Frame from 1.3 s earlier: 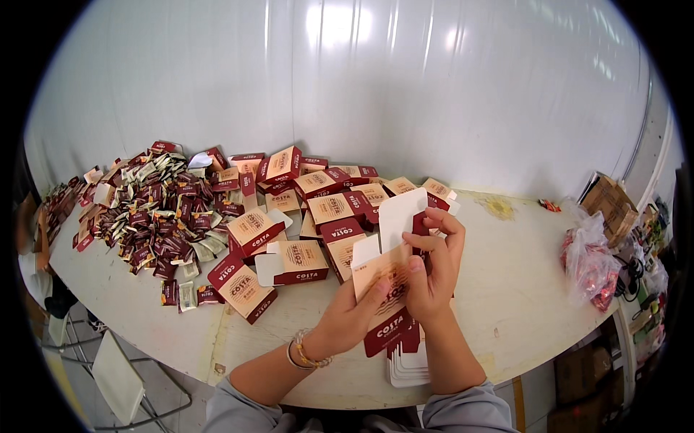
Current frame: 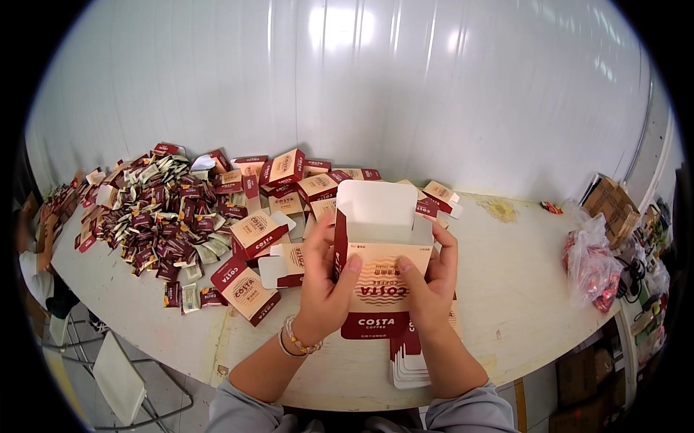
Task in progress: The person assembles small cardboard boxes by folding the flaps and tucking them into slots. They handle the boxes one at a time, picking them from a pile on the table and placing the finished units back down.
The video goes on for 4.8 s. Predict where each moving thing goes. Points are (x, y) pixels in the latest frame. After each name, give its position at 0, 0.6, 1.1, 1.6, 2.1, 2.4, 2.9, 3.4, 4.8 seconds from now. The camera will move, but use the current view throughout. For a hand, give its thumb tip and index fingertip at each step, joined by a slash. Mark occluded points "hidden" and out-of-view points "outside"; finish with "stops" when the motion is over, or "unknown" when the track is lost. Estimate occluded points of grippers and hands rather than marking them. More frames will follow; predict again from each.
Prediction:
maroon and tan Costa coffee box: (380, 276) (377, 290) (377, 285) (374, 300) (374, 305) (376, 305) (361, 276) (263, 177) (263, 177)
maroon and tan Costa coffee box: hidden hidden (430, 322) (430, 322) (430, 322) (430, 322) (430, 322) (430, 322) (317, 345)
left hand: (353, 256)/(334, 214) (360, 265)/(353, 269) (369, 274)/(354, 230) (357, 272)/(347, 241) (361, 280)/(375, 257) (362, 274)/(374, 260) (333, 253)/(320, 231) (388, 303)/(385, 264) (299, 250)/(324, 262)
right hand: (399, 261)/(422, 220) (393, 267)/(405, 249) (402, 275)/(414, 256) (390, 283)/(396, 255) (396, 283)/(397, 274) (395, 275)/(396, 270) (402, 275)/(409, 238) (439, 240)/(446, 218) (342, 352)/(326, 304)

